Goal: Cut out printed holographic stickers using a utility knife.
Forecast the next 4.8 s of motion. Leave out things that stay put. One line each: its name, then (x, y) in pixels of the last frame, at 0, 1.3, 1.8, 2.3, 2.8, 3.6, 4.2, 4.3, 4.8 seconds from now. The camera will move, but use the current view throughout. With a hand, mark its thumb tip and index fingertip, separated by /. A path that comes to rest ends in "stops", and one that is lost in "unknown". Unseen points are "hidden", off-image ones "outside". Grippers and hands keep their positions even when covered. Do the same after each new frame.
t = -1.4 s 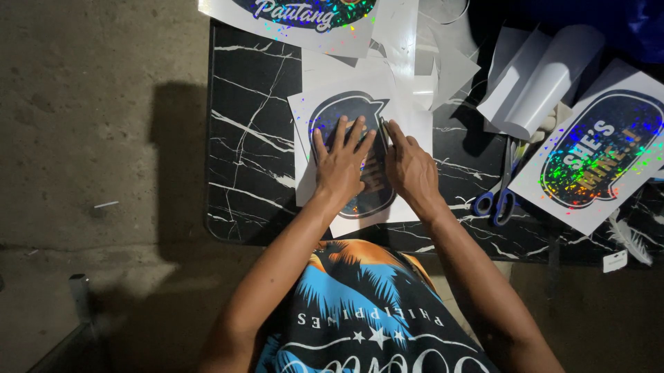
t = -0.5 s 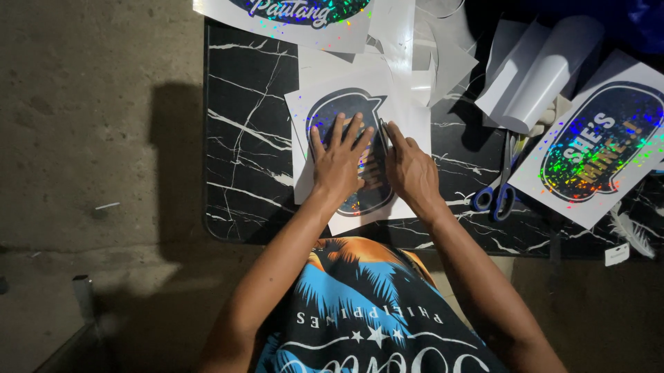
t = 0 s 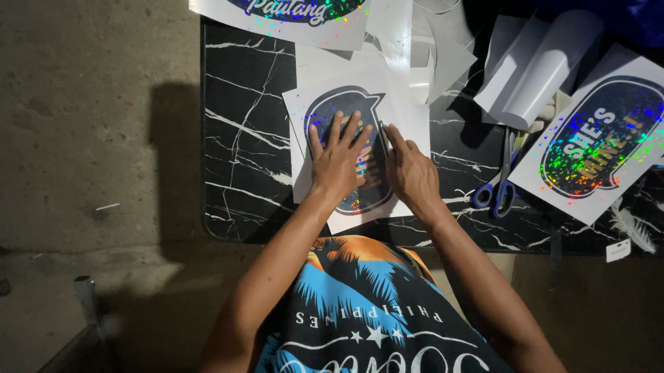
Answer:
utility knife: (386, 140) (391, 156) (393, 162) (394, 166) (396, 172) (399, 183) (402, 191) (403, 192) (404, 197)
right hand: (392, 154)/(391, 125) (395, 168)/(395, 141) (396, 176)/(398, 148) (397, 181)/(399, 153) (399, 188)/(400, 159) (401, 199)/(404, 170) (401, 207)/(406, 178) (402, 208)/(407, 179) (402, 214)/(408, 184)

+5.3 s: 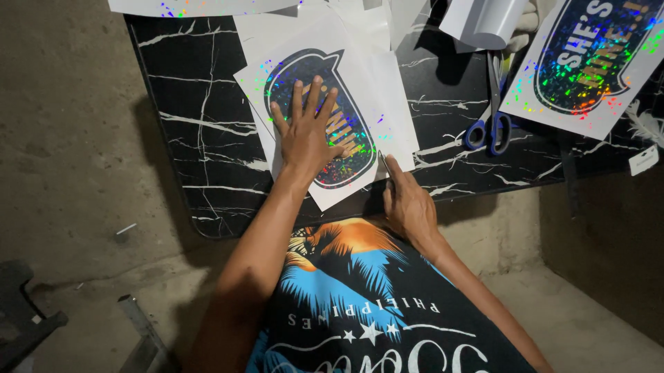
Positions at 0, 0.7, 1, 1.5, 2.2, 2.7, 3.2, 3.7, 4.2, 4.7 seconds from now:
utility knife: (389, 170) (387, 174) (393, 173) (368, 103) (352, 100) (347, 96) (349, 96) (354, 107) (362, 120) (370, 134)
right hand: (389, 189)/(392, 155) (380, 187)/(386, 152) (388, 182)/(391, 153) (368, 122)/(370, 86) (356, 120)/(350, 81) (355, 110)/(346, 78) (355, 107)/(348, 79) (362, 119)/(353, 91) (370, 134)/(362, 106) (380, 152)/(373, 122)

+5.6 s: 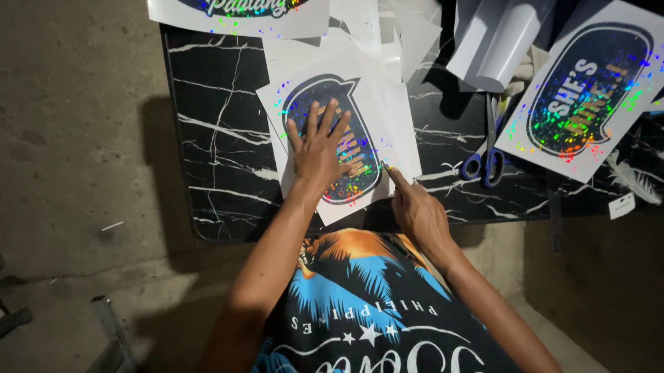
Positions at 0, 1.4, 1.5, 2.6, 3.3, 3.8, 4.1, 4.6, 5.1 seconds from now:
"HE'S MINE" holographic sticker sheet: (331, 139) (334, 136) (333, 136) (340, 139) (311, 148) stops
utility knife: (391, 177) (400, 188) (407, 187) (435, 180) (403, 101) (375, 112) stops
left hand: (350, 173)/(348, 114) (354, 172)/(349, 111) (355, 172)/(349, 111) (271, 107)/(266, 95) (252, 180)/(230, 165) (339, 166)/(334, 113) (343, 167)/(340, 108) stops
right hand: (397, 195)/(394, 168) (394, 193)/(395, 171) (400, 192)/(401, 169) (422, 181)/(421, 175) (391, 108)/(394, 99) (386, 126)/(371, 103) (386, 126)/(370, 104) (387, 122)/(364, 103) (389, 120)/(368, 102)

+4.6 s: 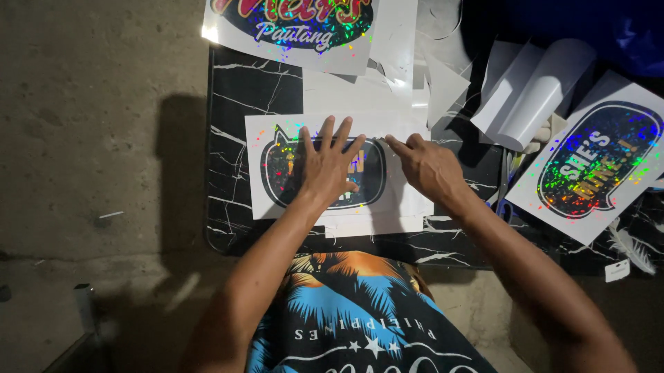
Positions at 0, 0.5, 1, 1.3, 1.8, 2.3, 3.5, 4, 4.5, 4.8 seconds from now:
utility knife: (392, 146) (393, 147) (394, 149) (393, 149) (394, 151) (394, 155) (397, 158) (396, 161) stops
right hand: (406, 157)/(387, 136) (408, 155)/(390, 136) (408, 158)/(391, 138) (405, 160)/(392, 138) (403, 162)/(393, 140) (400, 166)/(394, 144) (401, 173)/(396, 147) (398, 173)/(395, 150) (398, 177)/(396, 154) (398, 181)/(396, 156)

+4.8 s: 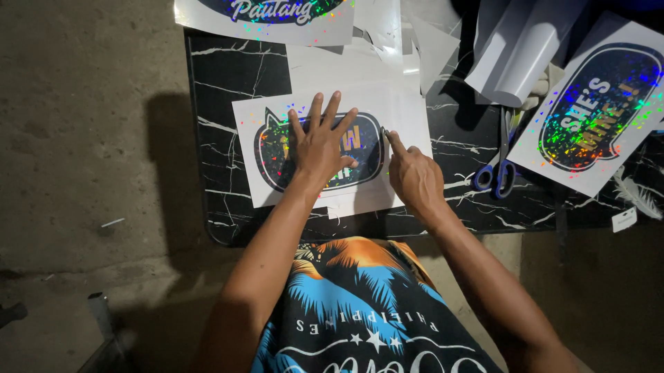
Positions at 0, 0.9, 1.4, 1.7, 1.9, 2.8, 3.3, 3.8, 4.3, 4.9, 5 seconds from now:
utility knife: (390, 142) (393, 141) (393, 139) (392, 138) (393, 140) (395, 148) (397, 155) (399, 160) (399, 165) (400, 173) (402, 177)
left hand: (354, 169)/(358, 111) (359, 168)/(353, 110) (361, 165)/(373, 119) (361, 166)/(373, 118) (361, 166)/(373, 118) (361, 166)/(374, 118) (361, 165)/(373, 118) (362, 163)/(374, 118) (361, 163)/(374, 118) (361, 158)/(367, 112) (354, 148)/(349, 100)
right hand: (395, 158)/(391, 132) (399, 157)/(393, 131) (396, 153)/(392, 129) (396, 154)/(393, 129) (398, 155)/(394, 132) (400, 166)/(398, 139) (400, 171)/(399, 147) (401, 178)/(401, 151) (399, 182)/(401, 157) (398, 184)/(408, 160) (396, 188)/(408, 162)

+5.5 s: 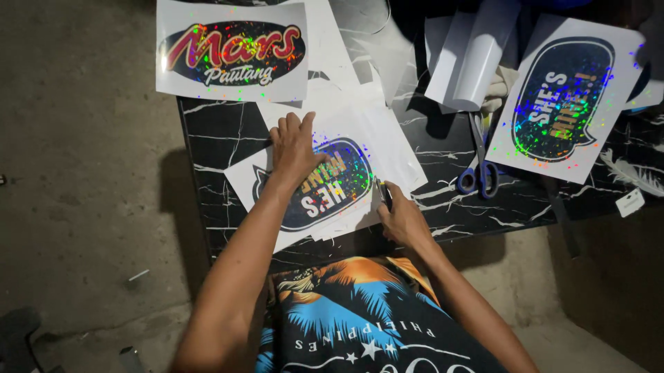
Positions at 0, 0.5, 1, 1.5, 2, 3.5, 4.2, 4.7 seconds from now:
"HE'S MINE" holographic sticker sheet: (312, 183) (325, 172) (336, 177) (332, 180) stops
utility knife: (387, 197) (402, 151) (360, 107) (355, 113) (355, 118) (357, 123) (361, 127) (364, 131)
left hand: (327, 159)/(310, 113) (294, 123)/(291, 113) (284, 158)/(279, 152) (334, 169)/(328, 133) (341, 183)/(338, 133) stops
right hand: (381, 205)/(387, 182) (400, 165)/(398, 137) (372, 106)/(361, 102) (366, 113)/(346, 111) (368, 124)/(348, 115) (372, 130)/(354, 118) (374, 137)/(359, 123) (374, 143)/(361, 126)

